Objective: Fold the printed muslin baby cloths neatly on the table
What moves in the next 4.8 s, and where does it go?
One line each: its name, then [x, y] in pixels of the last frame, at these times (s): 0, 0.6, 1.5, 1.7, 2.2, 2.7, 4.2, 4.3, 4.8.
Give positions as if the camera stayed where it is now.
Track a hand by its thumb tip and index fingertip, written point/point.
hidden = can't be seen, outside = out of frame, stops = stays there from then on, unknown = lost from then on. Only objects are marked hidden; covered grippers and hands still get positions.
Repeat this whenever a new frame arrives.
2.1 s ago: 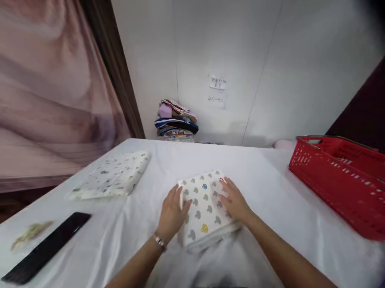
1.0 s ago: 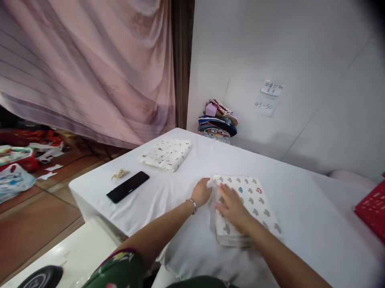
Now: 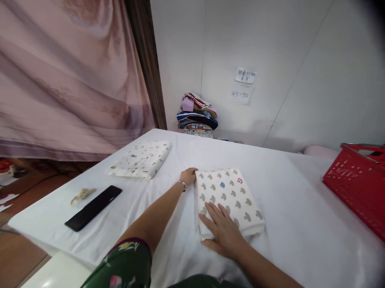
mushroom-print muslin cloth: [228, 202] [228, 202] [228, 204] [227, 203] [222, 202] [220, 200] [213, 198] stops
left hand: [195, 175]/[198, 170] [201, 171]/[203, 165] [226, 188]/[221, 176] [222, 188]/[219, 178] [209, 197]/[205, 186] [200, 195]/[192, 181] [191, 218]/[198, 214] [192, 222]/[198, 214] [189, 216]/[194, 212]
right hand: [206, 244]/[200, 217] [202, 245]/[199, 216] [203, 246]/[200, 214] [220, 223]/[214, 211] [245, 209]/[241, 200] [244, 214]/[246, 197] [228, 238]/[223, 233] [229, 242]/[223, 232] [233, 235]/[223, 232]

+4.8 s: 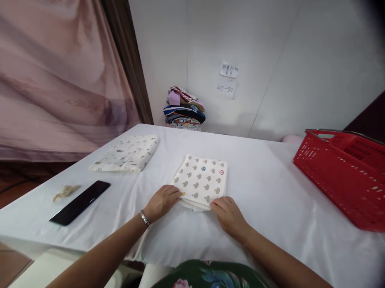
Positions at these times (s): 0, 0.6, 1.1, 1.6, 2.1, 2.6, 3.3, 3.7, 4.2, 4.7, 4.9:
mushroom-print muslin cloth: [200, 181] [201, 179] [202, 179] [201, 179] [202, 178] [213, 169] [213, 192] [226, 179] [226, 179] [232, 194] [234, 195]
left hand: [180, 198]/[184, 196] [189, 205]/[207, 196] [197, 199]/[209, 192] [193, 199]/[209, 191] [193, 193]/[209, 180] [200, 148]/[206, 133] [195, 171]/[192, 171] [210, 176]/[205, 175] [206, 171]/[195, 171] [214, 201]/[212, 201] [202, 190]/[199, 189]
right hand: [219, 209]/[211, 208] [220, 210]/[213, 209] [227, 195]/[224, 185] [229, 191]/[227, 183] [232, 191]/[228, 183] [249, 184]/[240, 174] [237, 183]/[236, 176] [240, 161]/[241, 153] [224, 185]/[221, 177] [256, 231]/[241, 215] [262, 239]/[249, 221]

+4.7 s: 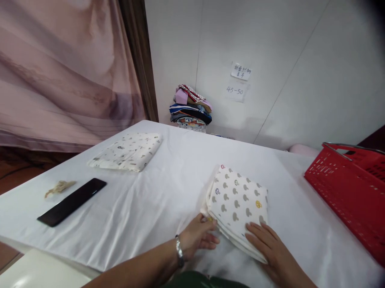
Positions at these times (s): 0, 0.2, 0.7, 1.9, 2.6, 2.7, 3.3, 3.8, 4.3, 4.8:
mushroom-print muslin cloth: [237, 208] [238, 209] [239, 205] [236, 202] [236, 201] [236, 200] [237, 212] [236, 212] [235, 209] [235, 207]
left hand: [216, 216]/[213, 213] [203, 201]/[200, 198] [208, 196]/[209, 202] [211, 202]/[213, 206] [208, 208]/[210, 210] [208, 206]/[210, 209] [215, 211]/[215, 209] [215, 210]/[214, 210] [214, 209]/[213, 206] [211, 208]/[209, 192]
right hand: [261, 255]/[246, 235] [268, 266]/[255, 242] [222, 214]/[218, 202] [216, 212]/[212, 201] [211, 216]/[207, 207] [208, 218]/[206, 208] [225, 173]/[225, 168] [222, 164]/[224, 172] [223, 161]/[226, 170] [220, 163]/[221, 164]

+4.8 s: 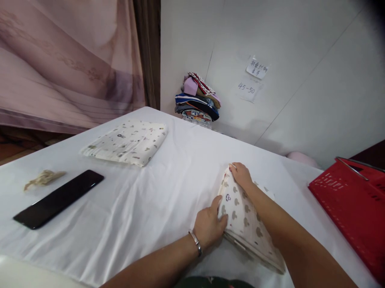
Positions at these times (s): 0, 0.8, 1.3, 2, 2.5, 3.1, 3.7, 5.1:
mushroom-print muslin cloth: [247, 216] [249, 215] [250, 216] [233, 200] [229, 198] [232, 199] [230, 198] [227, 198]
left hand: [224, 216]/[220, 197] [222, 216]/[219, 201] [222, 217]/[217, 198] [218, 220]/[207, 203] [218, 229]/[207, 205] [206, 211]/[204, 207] [199, 181]/[199, 177] [202, 186]/[204, 186]
right hand: [231, 166]/[231, 167] [222, 183]/[224, 174] [246, 194]/[251, 182] [244, 183]/[249, 172] [236, 213]/[233, 193] [220, 238]/[216, 217] [239, 215]/[233, 213] [242, 206]/[247, 191]

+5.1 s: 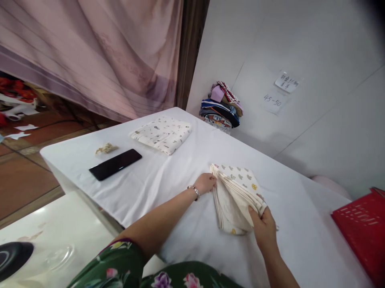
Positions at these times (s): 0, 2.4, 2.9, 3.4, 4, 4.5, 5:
left hand: [216, 182]/[218, 182] [220, 168]/[218, 170] [218, 165]/[216, 167] [215, 166]/[213, 167] [212, 165]/[212, 169] [214, 171]/[212, 172] [214, 177]/[213, 178]
right hand: [251, 206]/[258, 195] [255, 200]/[256, 190] [241, 218]/[236, 205] [257, 177]/[253, 179] [247, 170]/[248, 177] [248, 173]/[251, 173] [256, 193]/[259, 188]

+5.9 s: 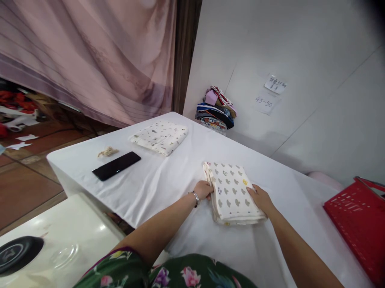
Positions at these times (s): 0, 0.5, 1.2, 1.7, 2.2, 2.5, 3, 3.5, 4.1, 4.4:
left hand: [213, 191]/[211, 191] [212, 180]/[210, 181] [205, 169]/[208, 172] [206, 168]/[209, 167] [208, 166]/[209, 167] [208, 166]/[209, 167] [209, 166]/[208, 166] [207, 166]/[208, 167] stops
right hand: [249, 188]/[250, 185] [247, 188]/[251, 184] [247, 189]/[249, 185] [247, 189]/[249, 185] [247, 189]/[248, 186] [247, 188]/[248, 186] [247, 189]/[248, 186] [247, 189]/[248, 187] [248, 189]/[249, 185] [223, 198]/[222, 182]

